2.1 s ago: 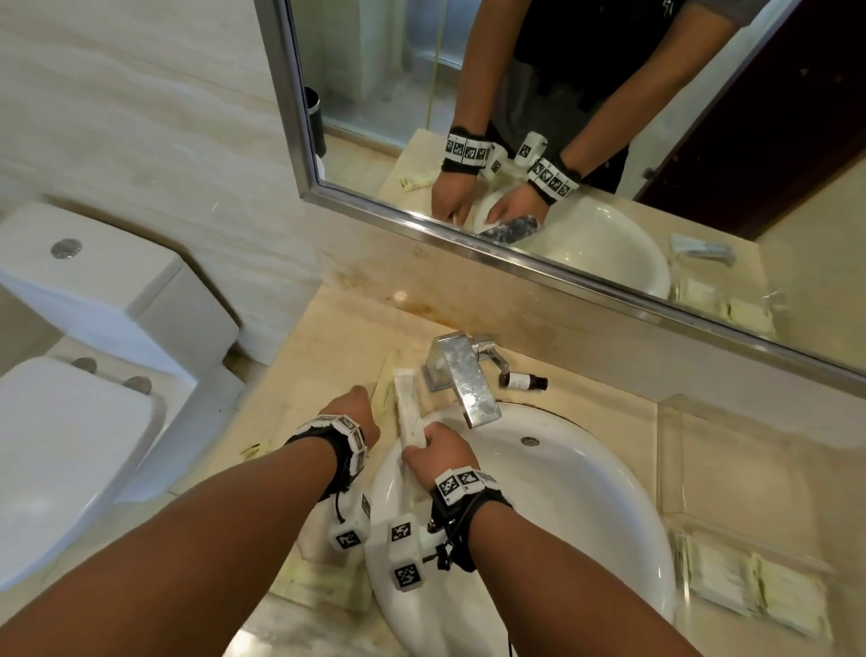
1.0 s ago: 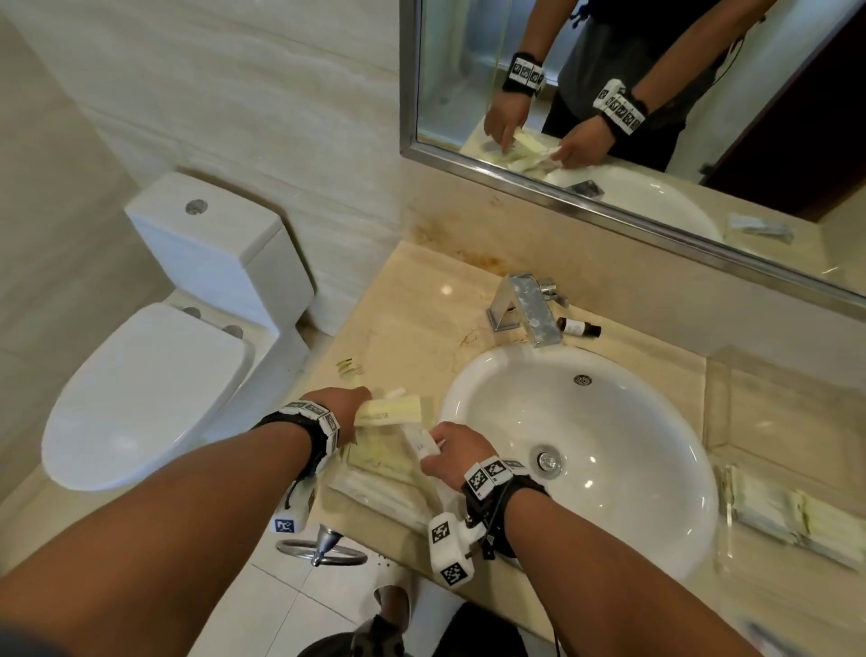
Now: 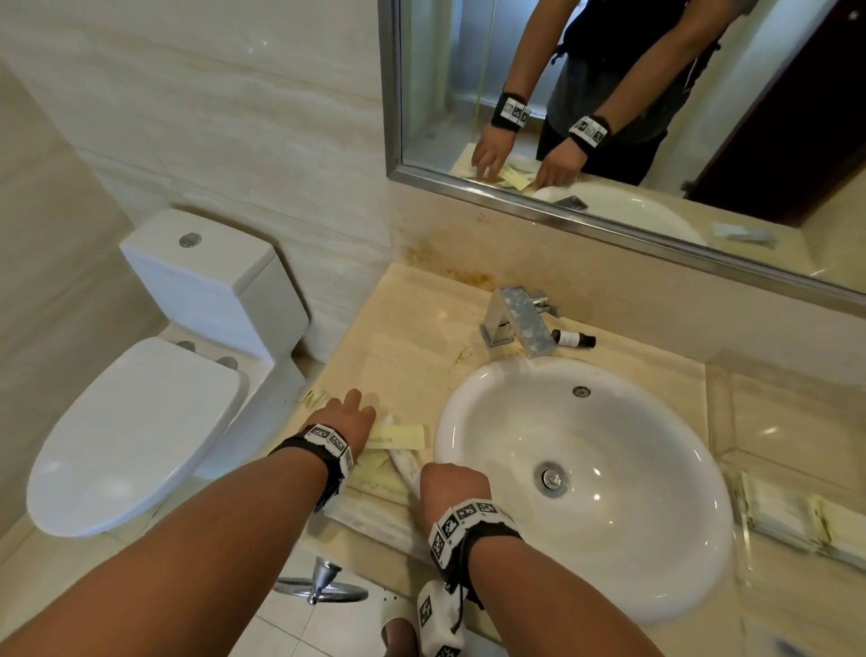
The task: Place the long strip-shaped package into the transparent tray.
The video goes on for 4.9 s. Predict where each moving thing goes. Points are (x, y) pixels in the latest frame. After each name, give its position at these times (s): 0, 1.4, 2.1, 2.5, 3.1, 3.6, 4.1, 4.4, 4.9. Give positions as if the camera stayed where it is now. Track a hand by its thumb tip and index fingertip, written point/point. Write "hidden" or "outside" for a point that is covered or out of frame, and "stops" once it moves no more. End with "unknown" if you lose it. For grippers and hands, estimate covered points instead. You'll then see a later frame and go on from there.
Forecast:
long white strip package: (405, 463) (480, 402) (628, 502) (692, 463) (760, 450) (823, 467) (846, 488) outside outside
yellow strip packages: (386, 438) (423, 371) (610, 458) (672, 448) (782, 427) (835, 456) outside outside outside
left hand: (344, 444)/(357, 417) (434, 381)/(385, 380) (600, 443)/(591, 454) (671, 434)/(662, 464) (773, 415)/(753, 453) (808, 446)/(760, 441) (810, 439)/(782, 466) (809, 462)/(802, 471) (808, 506)/(808, 494)
right hand: (445, 490)/(431, 483) (460, 439)/(470, 452) (603, 545)/(604, 539) (681, 531)/(664, 489) (740, 476)/(719, 458) (809, 505)/(792, 477) outside/(840, 508) outside/(855, 510) outside/(856, 524)

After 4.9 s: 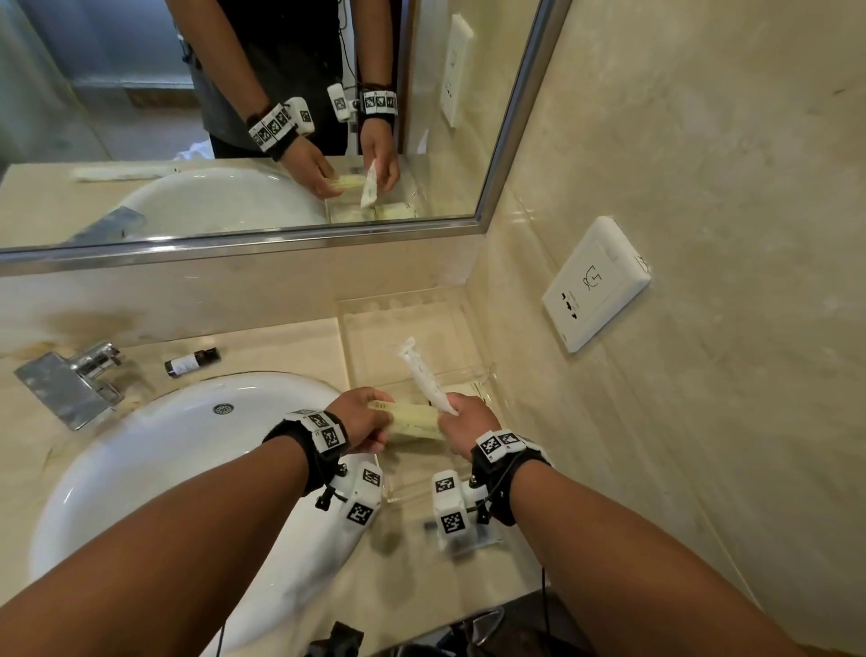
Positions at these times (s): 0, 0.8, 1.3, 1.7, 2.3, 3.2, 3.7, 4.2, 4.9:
long white strip package: (429, 379) (447, 400) (447, 403) (446, 412) (440, 437) (445, 473) (450, 467) stops
yellow strip packages: (410, 420) (440, 450) (438, 450) (433, 454) (455, 440) stops
left hand: (387, 420)/(391, 407) (395, 463)/(397, 443) (390, 464)/(384, 453) (387, 468)/(390, 446) (396, 472)/(390, 459) (417, 483)/(416, 472) (406, 476)/(410, 465) (413, 475)/(406, 472) (404, 479)/(424, 462)
right hand: (446, 416)/(431, 407) (461, 432)/(461, 437) (462, 432)/(456, 429) (454, 434)/(457, 434) (475, 438)/(457, 432) (459, 467)/(447, 460) (476, 447)/(489, 433) (476, 442)/(484, 433) (473, 452)/(472, 452)

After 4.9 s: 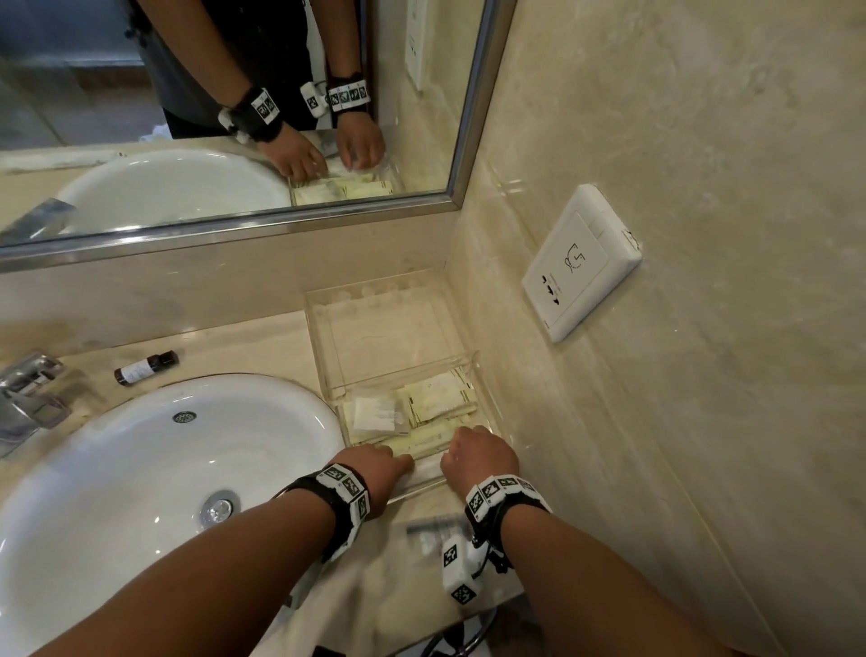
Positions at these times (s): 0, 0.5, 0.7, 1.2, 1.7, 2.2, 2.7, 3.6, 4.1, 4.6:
clear packet with grey razor: (430, 536) (430, 536) (430, 536) (447, 545) (451, 520) (441, 436) (480, 405) (470, 388) (466, 410) (487, 399)
left hand: (384, 482)/(406, 462) (394, 479)/(401, 463) (388, 467)/(395, 450) (420, 450)/(422, 438) (466, 497)/(447, 484) (433, 437)/(423, 438) (468, 416)/(463, 437) (441, 390)/(441, 406) (444, 387)/(449, 352) (451, 417)/(471, 403)
right hand: (457, 449)/(457, 449) (453, 453)/(451, 461) (461, 447)/(456, 453) (470, 543)/(469, 513) (479, 501)/(477, 491) (467, 446)/(489, 438) (459, 437)/(475, 412) (470, 434)/(471, 405) (473, 428)/(470, 423) (483, 440)/(485, 416)

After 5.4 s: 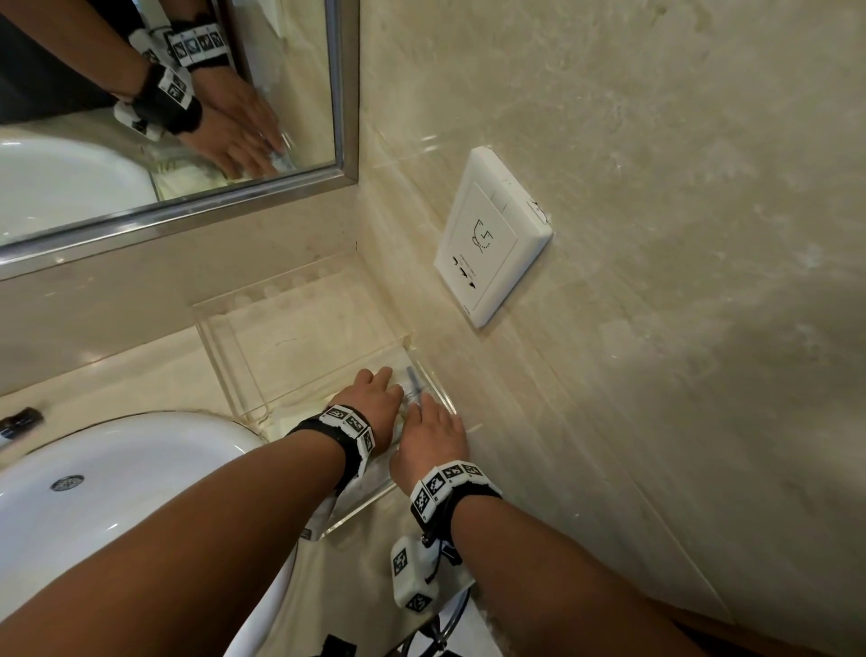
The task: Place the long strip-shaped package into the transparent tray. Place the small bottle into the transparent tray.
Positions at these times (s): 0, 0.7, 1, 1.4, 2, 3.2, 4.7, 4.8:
small dark bottle with white label: (15, 427) (15, 427) (15, 427) (15, 427) (15, 427) outside outside outside
left hand: (384, 416)/(393, 394) (381, 425)/(398, 388) (378, 422)/(397, 388) (289, 410)/(311, 378) outside outside outside outside
right hand: (402, 447)/(414, 397) (392, 463)/(410, 406) (396, 454)/(410, 404) (389, 443)/(384, 396) (98, 535)/(67, 491) (10, 447)/outside outside outside

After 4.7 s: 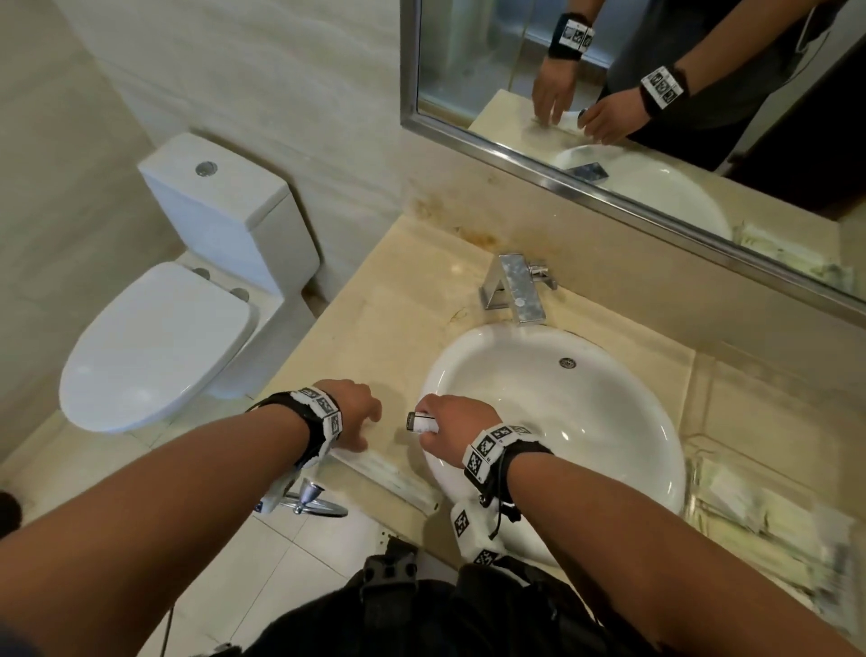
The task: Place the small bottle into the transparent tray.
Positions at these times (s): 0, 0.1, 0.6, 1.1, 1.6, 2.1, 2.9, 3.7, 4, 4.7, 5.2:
small dark bottle with white label: (424, 423) (419, 427) (441, 438) (514, 429) (673, 528) (769, 559) (767, 541) (778, 544) stops
long white strip package: (386, 478) (386, 478) (400, 480) (459, 413) (626, 474) (715, 487) (737, 488) (766, 524) (782, 553) stops
left hand: (368, 444)/(378, 413) (358, 461)/(375, 429) (354, 455)/(371, 442) (430, 414)/(427, 406) (616, 471)/(611, 468) (712, 485)/(704, 479) (720, 485)/(719, 481) (743, 507)/(738, 502) (765, 532)/(761, 528) (757, 511)/(765, 498) (732, 491)/(748, 483)
right hand: (426, 427)/(419, 413) (421, 432)/(415, 418) (446, 442)/(438, 428) (512, 437)/(512, 420) (678, 538)/(670, 513) (790, 579)/(774, 542) (786, 551)/(779, 535) (825, 576)/(819, 566) (818, 597)/(814, 564) (787, 566)/(783, 542) (804, 567)/(795, 549)

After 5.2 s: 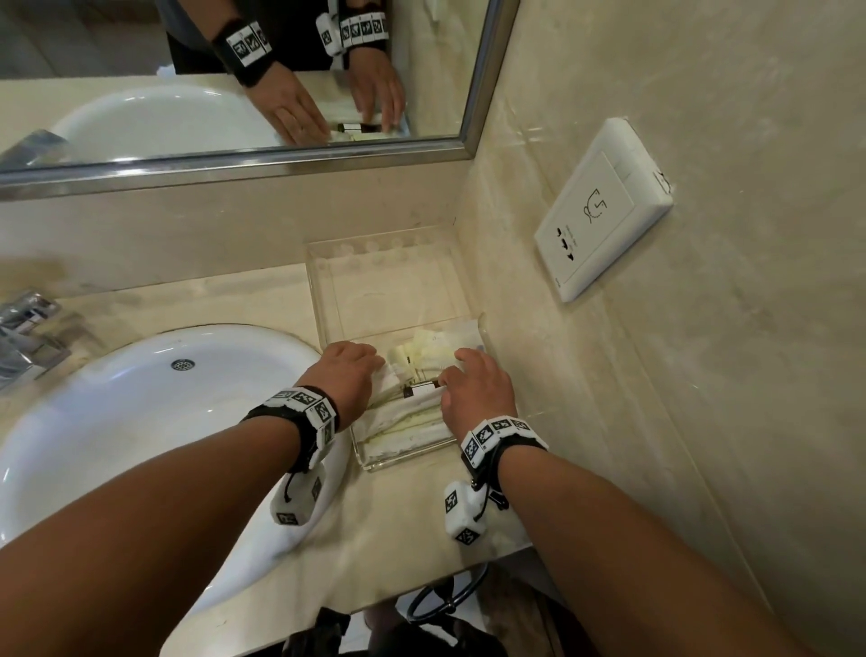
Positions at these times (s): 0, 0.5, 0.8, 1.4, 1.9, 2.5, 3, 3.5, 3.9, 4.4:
left hand: (364, 377)/(382, 357) (420, 409)/(407, 357) (417, 414)/(411, 363) (424, 417)/(415, 361) (425, 418)/(414, 356) (428, 415)/(415, 369) (426, 422)/(414, 387) (424, 423)/(410, 388) (425, 421)/(409, 390) (401, 411)/(389, 361)
right hand: (448, 391)/(442, 379) (430, 402)/(429, 353) (430, 393)/(428, 359) (422, 381)/(426, 347) (430, 378)/(431, 360) (429, 378)/(432, 345) (427, 386)/(430, 352) (423, 388)/(428, 357) (420, 390)/(425, 364) (450, 398)/(456, 362)

